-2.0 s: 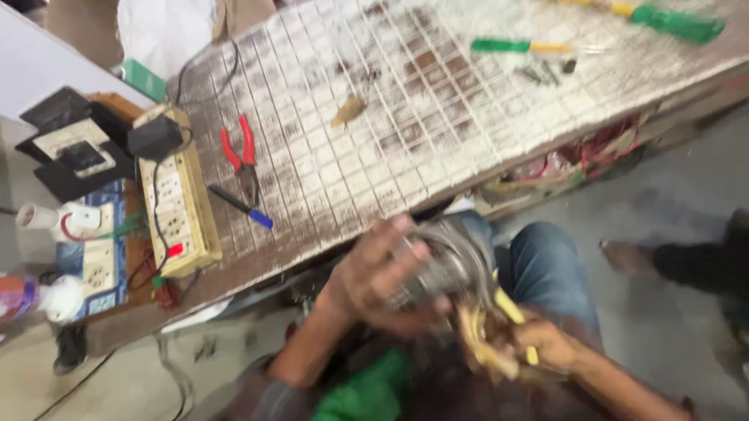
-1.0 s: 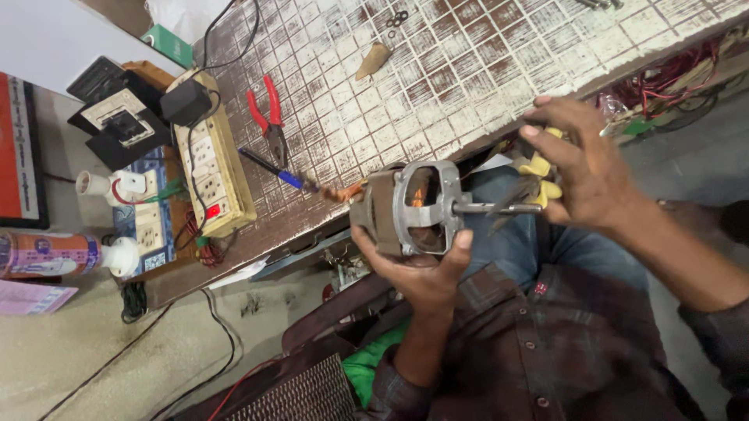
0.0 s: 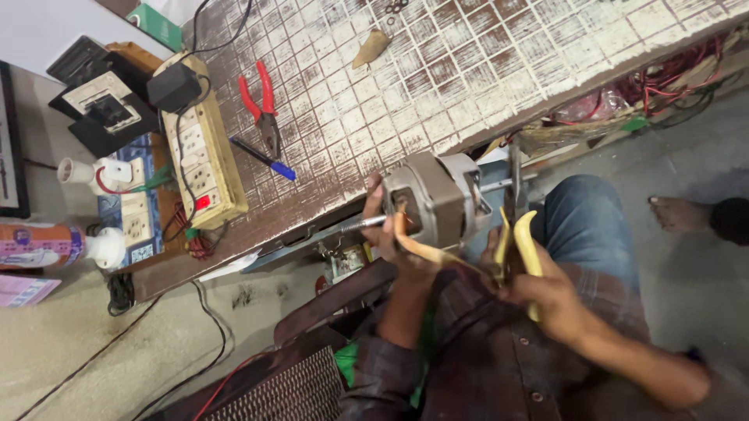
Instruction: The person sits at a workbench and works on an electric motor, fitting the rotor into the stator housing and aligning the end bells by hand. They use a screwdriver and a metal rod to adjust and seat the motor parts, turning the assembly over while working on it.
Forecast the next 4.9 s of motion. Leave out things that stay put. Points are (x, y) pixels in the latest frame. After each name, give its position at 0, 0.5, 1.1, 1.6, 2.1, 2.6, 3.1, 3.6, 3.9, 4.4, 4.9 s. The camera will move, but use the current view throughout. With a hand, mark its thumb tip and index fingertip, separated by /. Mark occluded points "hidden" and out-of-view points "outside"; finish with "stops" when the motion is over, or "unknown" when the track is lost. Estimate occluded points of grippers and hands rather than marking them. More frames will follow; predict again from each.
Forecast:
electric motor body with copper windings and shaft: (431, 201) (354, 91) (362, 94) (383, 94) (366, 103) (359, 105) (357, 106) (374, 100) (366, 102) (359, 104) (322, 118)
silver motor end bell: (470, 195) (394, 89) (395, 85) (412, 94) (395, 112) (386, 116) (384, 108) (404, 98) (396, 98) (387, 99) (343, 116)
yellow-handled long-nose pliers: (516, 228) (545, 109) (545, 41) (561, 48) stops
left hand: (463, 218)/(369, 213) (413, 112)/(315, 80) (413, 100)/(322, 88) (428, 109)/(338, 80) (415, 125)/(333, 95) (402, 133)/(329, 99) (407, 126)/(321, 99) (423, 114)/(329, 91) (416, 113)/(324, 92) (406, 112)/(314, 102) (350, 135)/(310, 92)
right hand: (509, 292)/(487, 247) (576, 158)/(589, 94) (520, 69)/(533, 11) (473, 102)/(465, 87) (423, 128)/(445, 129) (412, 137)/(421, 153) (420, 115)/(423, 103) (443, 96)/(437, 97) (438, 99)/(437, 93) (445, 100)/(432, 97) (544, 3)/outside

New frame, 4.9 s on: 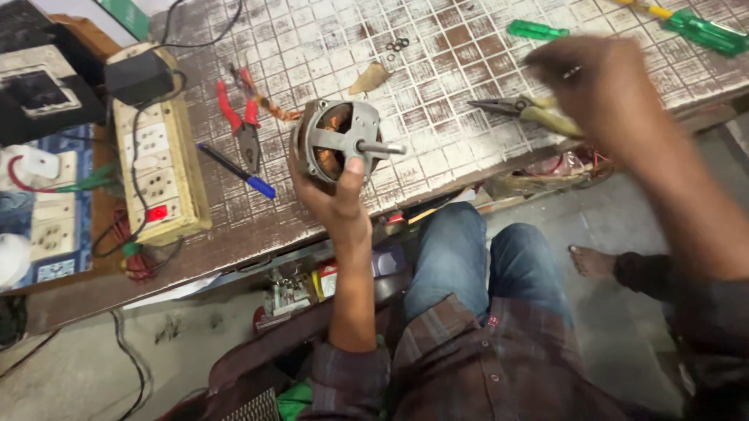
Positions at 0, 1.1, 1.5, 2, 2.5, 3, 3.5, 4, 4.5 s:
electric motor body with copper windings and shaft: (325, 140) (394, 140) (390, 139) (394, 135) (398, 139) (399, 142) (376, 139) (350, 135) (345, 144)
silver motor end bell: (348, 141) (421, 159) (420, 156) (422, 154) (429, 153) (429, 155) (452, 155) (490, 138) (455, 134)
left hand: (357, 161)/(311, 113) (426, 175)/(360, 106) (423, 174)/(358, 110) (390, 150)/(358, 105) (405, 155)/(365, 115) (406, 145)/(381, 107) (373, 137)/(356, 106) (307, 134)/(324, 104) (304, 139)/(326, 109)
right hand: (534, 72)/(530, 57) (631, 57)/(626, 63) (511, 136)/(518, 124) (503, 136)/(510, 122) (418, 205)/(445, 106) (417, 195)/(442, 114) (441, 199)/(462, 114) (498, 185)/(506, 83) (547, 124)/(562, 93)

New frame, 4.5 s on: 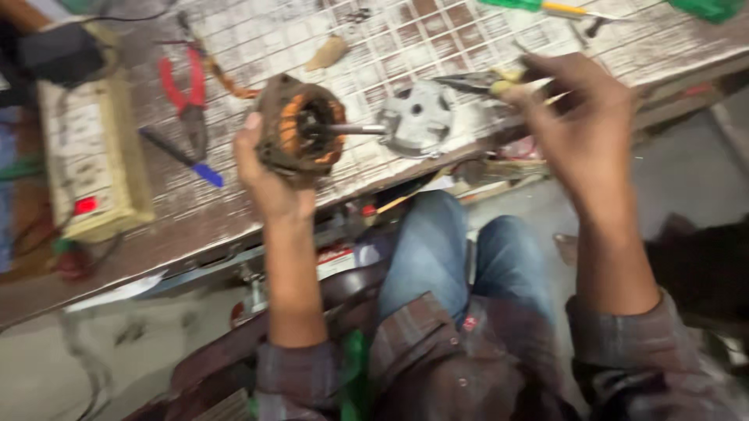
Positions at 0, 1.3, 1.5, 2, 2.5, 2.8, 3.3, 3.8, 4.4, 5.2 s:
electric motor body with copper windings and shaft: (298, 126) (315, 115) (319, 117) (330, 116) (309, 125) (304, 126) (311, 125) (312, 129) (314, 135) (302, 139)
left hand: (248, 121)/(276, 87) (299, 107)/(299, 75) (301, 108)/(302, 76) (314, 113)/(313, 79) (277, 118)/(289, 85) (273, 122)/(292, 89) (288, 119)/(291, 84) (287, 125)/(289, 89) (282, 128)/(288, 97) (261, 133)/(269, 113)
right hand: (515, 102)/(531, 66) (453, 136)/(456, 116) (446, 136)/(450, 113) (439, 145)/(443, 128) (388, 145)/(396, 124) (383, 150)/(386, 132) (392, 158)/(396, 139) (388, 158)/(392, 141) (400, 173)/(407, 156) (381, 168)/(404, 155)

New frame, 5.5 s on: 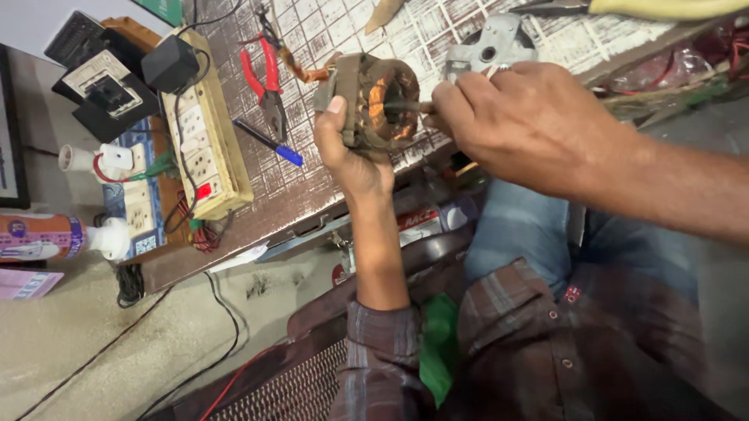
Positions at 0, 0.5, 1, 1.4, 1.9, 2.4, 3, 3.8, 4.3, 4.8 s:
electric motor body with copper windings and shaft: (369, 103) (376, 100) (361, 101) (365, 101) (367, 106) (372, 101) (356, 94) (381, 82) (383, 81) (399, 73)
silver motor end bell: (489, 53) (489, 53) (489, 53) (489, 53) (489, 53) (489, 53) (489, 53) (489, 53) (633, 46) (562, 55)
left hand: (336, 104)/(340, 72) (359, 106)/(353, 62) (335, 107)/(343, 64) (339, 109)/(340, 63) (341, 107)/(337, 59) (349, 108)/(342, 60) (313, 90)/(343, 55) (341, 84)/(359, 54) (345, 83)/(356, 51) (374, 73)/(369, 44)
right hand: (451, 121)/(469, 104) (405, 102)/(429, 137) (409, 119)/(427, 116) (411, 119)/(430, 116) (430, 123)/(436, 108) (400, 109)/(431, 118) (413, 100)/(371, 72) (504, 131)/outside (725, 75)/outside (583, 127)/outside

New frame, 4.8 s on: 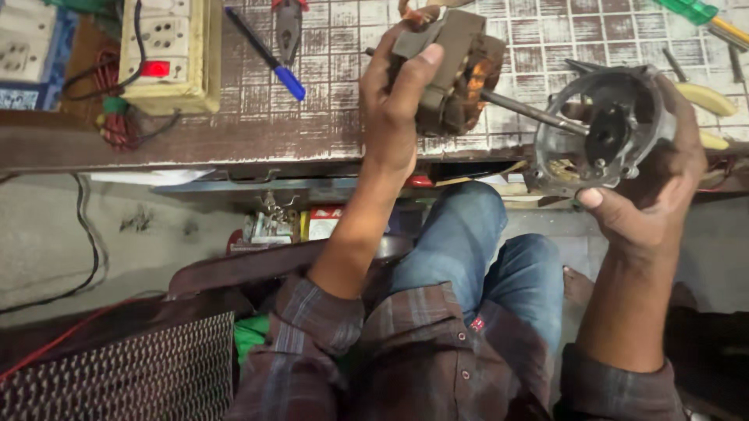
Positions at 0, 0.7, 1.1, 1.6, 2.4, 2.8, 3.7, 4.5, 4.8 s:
electric motor body with copper windings and shaft: (446, 70) (450, 73) (458, 78) (467, 73) (472, 74) (461, 76) (452, 76) (473, 69) (476, 58)
silver motor end bell: (602, 129) (570, 120) (533, 113) (504, 100) (506, 94) (500, 94) (494, 96) (509, 79) (511, 50)
left hand: (428, 56)/(428, 26) (438, 59)/(434, 24) (448, 64)/(444, 34) (464, 67)/(457, 35) (513, 128)/(427, 19) (502, 122)/(436, 22) (496, 123)/(425, 29) (398, 45)/(398, 29) (409, 64)/(397, 57)
right hand: (586, 193)/(647, 85) (527, 174)/(602, 73) (494, 176)/(561, 68) (468, 153)/(533, 51) (489, 125)/(528, 52) (547, 148)/(538, 114) (531, 129)/(527, 124) (501, 159)/(547, 42) (458, 144)/outside

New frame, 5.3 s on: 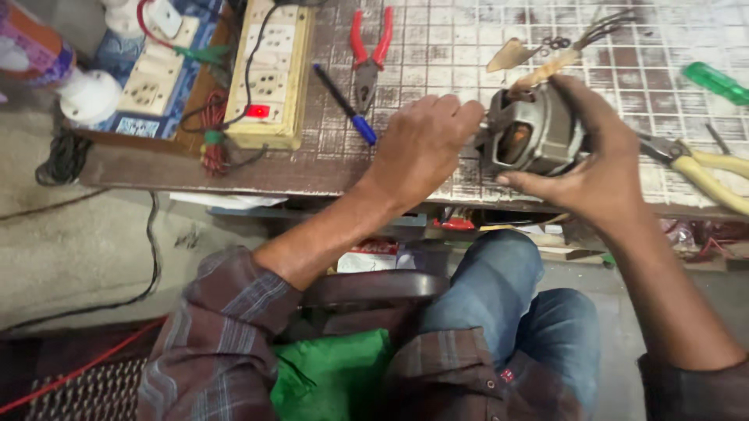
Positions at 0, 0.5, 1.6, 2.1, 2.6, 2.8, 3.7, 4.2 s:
electric motor body with copper windings and shaft: (535, 130) (527, 132) (526, 123) (521, 133) (516, 133) (518, 134) (540, 119) (530, 130)
silver motor end bell: (569, 132) (561, 140) (560, 127) (557, 143) (555, 147) stops
left hand: (454, 129)/(463, 127) (451, 127)/(455, 123) (473, 118)/(470, 109) (451, 121)/(466, 115) (446, 119)/(457, 125) (466, 117)/(467, 121) (523, 206)/(499, 89) (541, 188)/(500, 78)
right hand: (503, 183)/(558, 84) (499, 181)/(549, 79) (494, 174)/(543, 72) (492, 178)/(549, 79) (482, 181)/(549, 72) (482, 180)/(551, 69) (491, 182)/(576, 74) (564, 206)/(639, 70)

